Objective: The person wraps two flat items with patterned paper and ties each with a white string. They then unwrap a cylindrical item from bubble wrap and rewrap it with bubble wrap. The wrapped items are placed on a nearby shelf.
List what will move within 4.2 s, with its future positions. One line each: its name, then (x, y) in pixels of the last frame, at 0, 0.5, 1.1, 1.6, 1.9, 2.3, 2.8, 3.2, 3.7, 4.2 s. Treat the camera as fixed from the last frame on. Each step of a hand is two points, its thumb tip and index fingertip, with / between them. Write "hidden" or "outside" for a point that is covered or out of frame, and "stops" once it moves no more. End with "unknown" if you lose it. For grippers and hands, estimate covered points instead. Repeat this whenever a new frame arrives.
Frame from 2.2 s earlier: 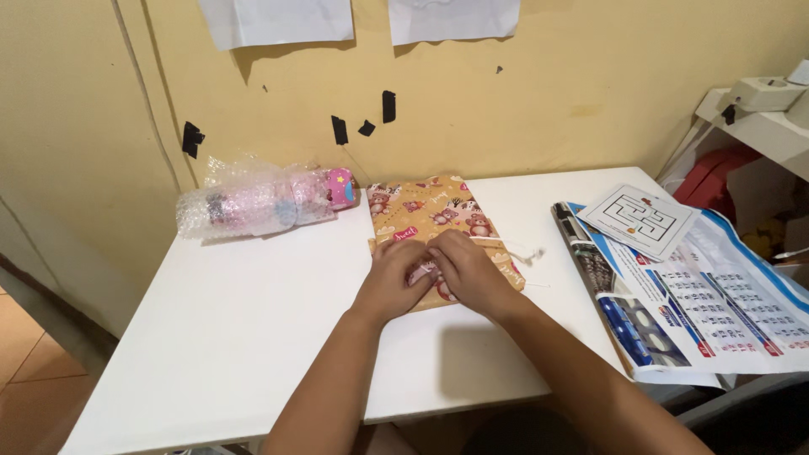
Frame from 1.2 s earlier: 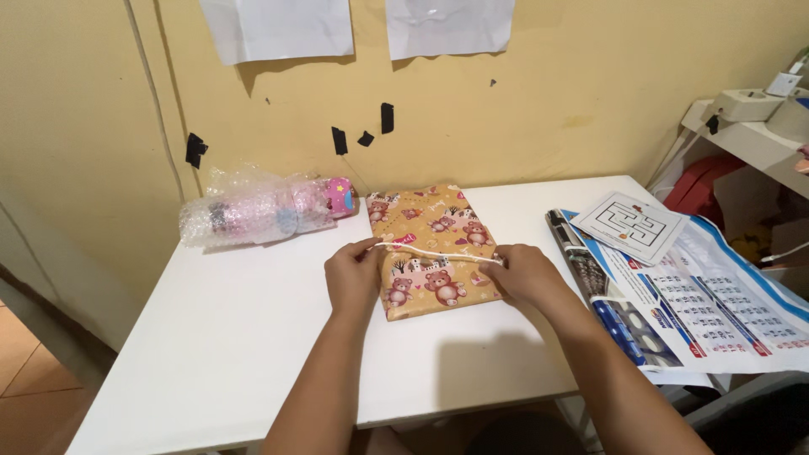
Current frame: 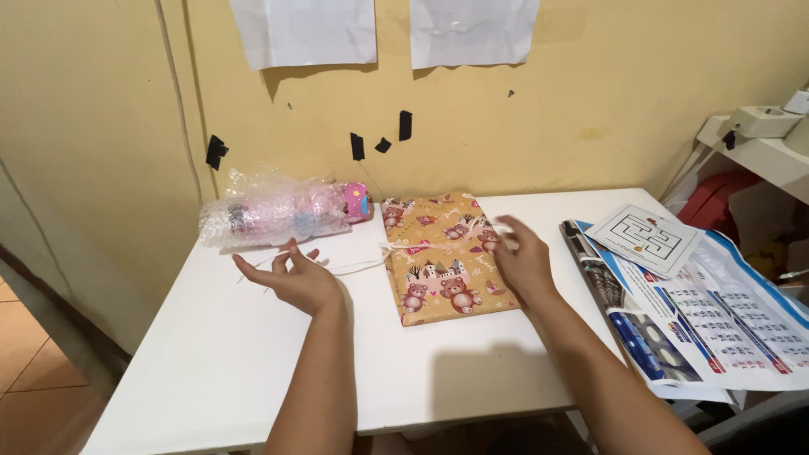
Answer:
flat package in yellow teddy-bear paper: (445, 257) (441, 255) (535, 212) (469, 210) (457, 268) (447, 263) stops
white string: (379, 258) (418, 234) (439, 229) (387, 234) (354, 237) (512, 255) (412, 242) (438, 245) (445, 261) (446, 263)
left hand: (295, 253)/(239, 258) (369, 259)/(378, 258) (412, 287)/(411, 274) (391, 271)/(405, 262) (363, 252)/(364, 248) (393, 252)/(379, 227) (406, 259)/(405, 246) (428, 255)/(427, 256) (438, 273)/(438, 260) (440, 267)/(443, 262)
right hand: (491, 247)/(500, 220) (469, 263)/(492, 272) (579, 213)/(592, 205) (527, 220)/(527, 210) (499, 264)/(503, 265) (529, 273)/(519, 261) (526, 253)/(531, 252) (511, 240)/(514, 223) (455, 272)/(455, 270) (454, 274)/(454, 272)

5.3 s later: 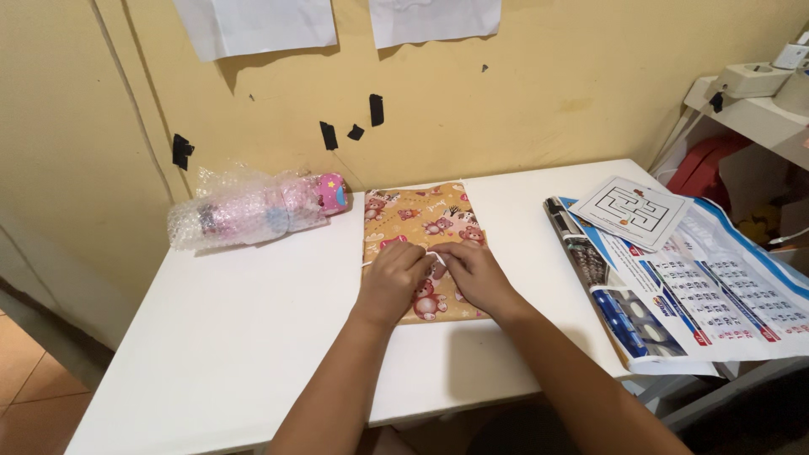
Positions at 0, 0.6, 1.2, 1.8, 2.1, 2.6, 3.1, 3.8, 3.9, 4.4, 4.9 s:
flat package in yellow teddy-bear paper: (423, 250) (423, 250) (423, 250) (427, 257) (437, 217) (458, 230) (456, 256) (438, 257) (435, 254) (430, 251) (432, 257)
white string: (434, 257) (433, 263) (437, 268) (440, 267) (446, 225) (458, 216) (464, 254) (441, 260) (437, 262) stops
left hand: (425, 272)/(431, 261) (426, 276)/(435, 272) (423, 287)/(424, 275) (417, 279)/(390, 249) (426, 242)/(423, 229) (424, 234)/(437, 222) (431, 247)/(451, 265) (403, 256)/(410, 263) (394, 255)/(397, 264) (378, 250)/(365, 253) (391, 255)/(389, 238)
right hand: (446, 255)/(431, 251) (445, 262)/(444, 259) (452, 271)/(453, 266) (460, 262)/(459, 260) (469, 215)/(469, 211) (430, 270)/(433, 249) (432, 312)/(432, 298) (468, 252)/(498, 258) (461, 259)/(495, 259) (456, 254)/(489, 245) (474, 247)/(488, 230)

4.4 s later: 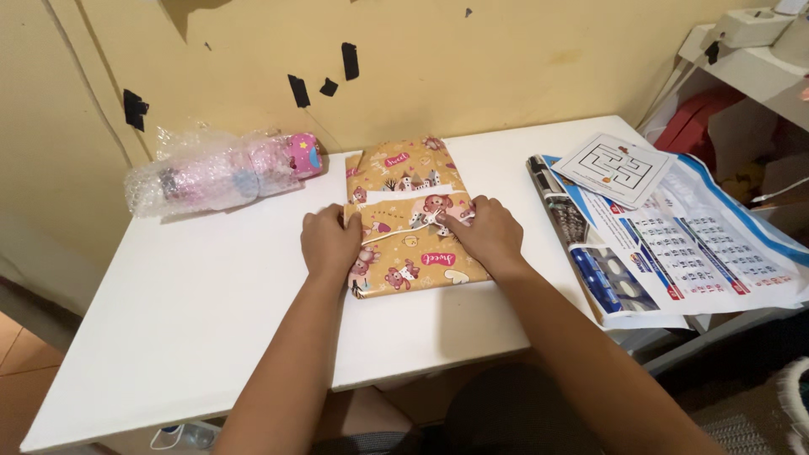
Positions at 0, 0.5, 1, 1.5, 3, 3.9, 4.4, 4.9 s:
flat package in yellow teddy-bear paper: (412, 217) (415, 224) (415, 224) (416, 227) (412, 228) (748, 106) outside outside
white string: (415, 226) (414, 229) (414, 229) (419, 230) (410, 226) (744, 110) outside outside
left hand: (358, 218)/(345, 221) (371, 223)/(370, 205) (362, 219)/(360, 201) (364, 222)/(363, 209) (357, 239)/(356, 254) (647, 77)/(659, 86) outside outside
right hand: (439, 220)/(473, 210) (459, 213)/(473, 195) (473, 202)/(475, 202) (481, 202)/(480, 208) (460, 208)/(464, 231) outside/(808, 146) outside outside

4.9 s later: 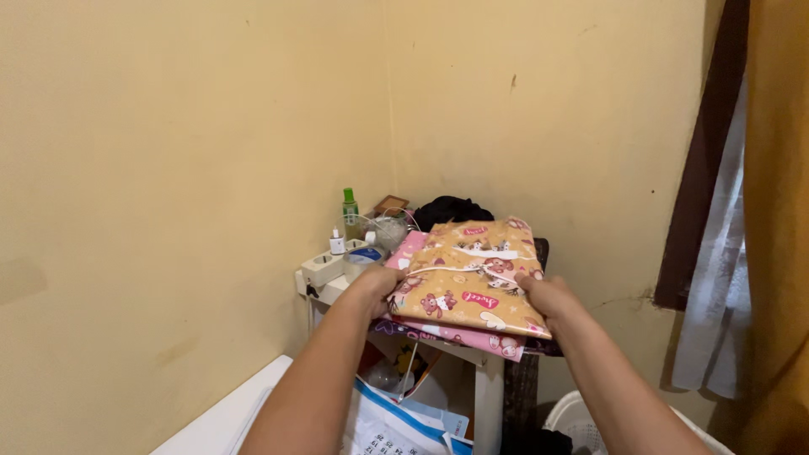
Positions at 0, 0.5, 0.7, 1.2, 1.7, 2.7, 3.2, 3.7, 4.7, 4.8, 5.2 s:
left hand: (408, 266)/(411, 272) (386, 272)/(383, 271) (361, 293)/(362, 294) outside outside outside outside outside outside outside outside
right hand: (520, 275)/(522, 287) (503, 279)/(537, 280) (468, 295)/(488, 287) outside outside outside outside outside outside outside outside

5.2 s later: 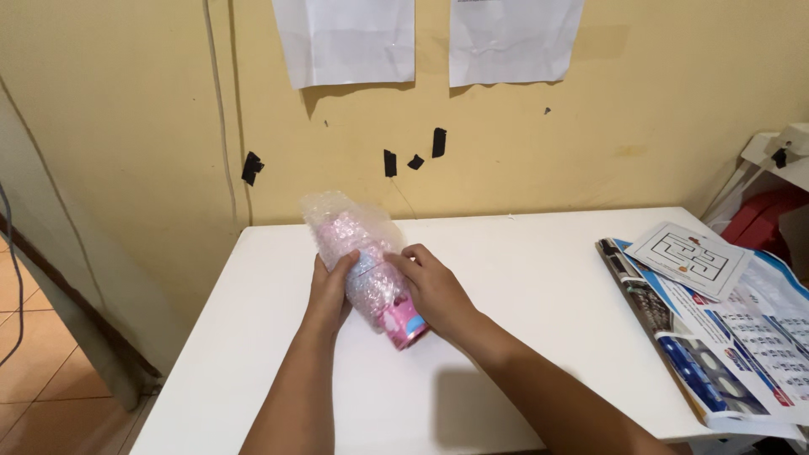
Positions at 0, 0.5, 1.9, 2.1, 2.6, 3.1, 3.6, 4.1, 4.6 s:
cylinder in pink patterned paper: (373, 278) (373, 282) (408, 326) (412, 339) (411, 337) (422, 350) (412, 337) (368, 270) (385, 270)
clear bubble wrap sheet: (356, 253) (360, 250) (440, 303) (442, 302) (443, 306) (456, 320) (454, 314) (391, 227) (373, 230)
thin rubber band: hidden hidden (435, 249) (420, 253) hidden hidden hidden hidden (436, 280)
left hand: (354, 252)/(345, 235) (350, 252)/(342, 238) (391, 316)/(406, 309) (400, 326)/(412, 305) (403, 317)/(411, 298) (413, 340)/(425, 304) (394, 331)/(398, 303) (343, 265)/(354, 244) (345, 255)/(357, 258)
right hand: (402, 277)/(389, 260) (380, 283)/(398, 278) (443, 222)/(456, 233) (421, 230)/(434, 237) (424, 271)/(445, 269) (448, 260)/(424, 236) (499, 228)/(499, 229) (507, 244)/(512, 250) (399, 313)/(408, 249)

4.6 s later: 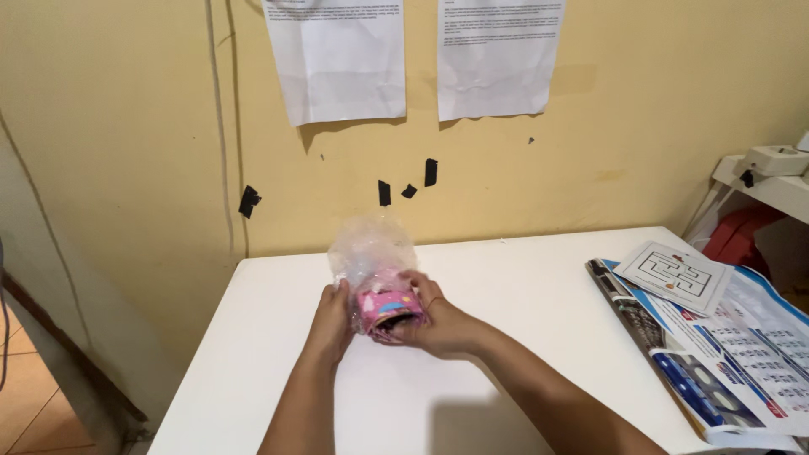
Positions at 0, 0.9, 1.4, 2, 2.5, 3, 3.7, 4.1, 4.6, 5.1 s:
cylinder in pink patterned paper: (384, 293) (433, 260) (388, 285) (401, 288) (401, 285) (421, 290) (420, 305) (424, 296) (431, 291) (410, 286)
clear bubble wrap sheet: (370, 255) (377, 254) (357, 263) (361, 270) (367, 252) (358, 270) (341, 284) (372, 276) (364, 265) (336, 263)
thin rubber band: (434, 301) (447, 307) (454, 310) (468, 300) (460, 301) (492, 286) (513, 242) (462, 290) (479, 267) hidden
left hand: (345, 279)/(356, 282) (338, 294)/(312, 268) (367, 275)/(361, 266) (359, 285)/(346, 279) (388, 299)/(387, 268) (336, 286)/(337, 268) (292, 291)/(289, 278) (342, 290)/(353, 276) (389, 286)/(385, 283) (355, 280)/(352, 284)
right hand: (399, 333)/(406, 272) (466, 291)/(453, 281) (439, 313)/(424, 279) (452, 309)/(451, 269) (444, 315)/(421, 293) (477, 291)/(457, 274) (489, 249)/(479, 236) (429, 330)/(410, 273) (446, 308)/(444, 257) (503, 297)/(488, 261)

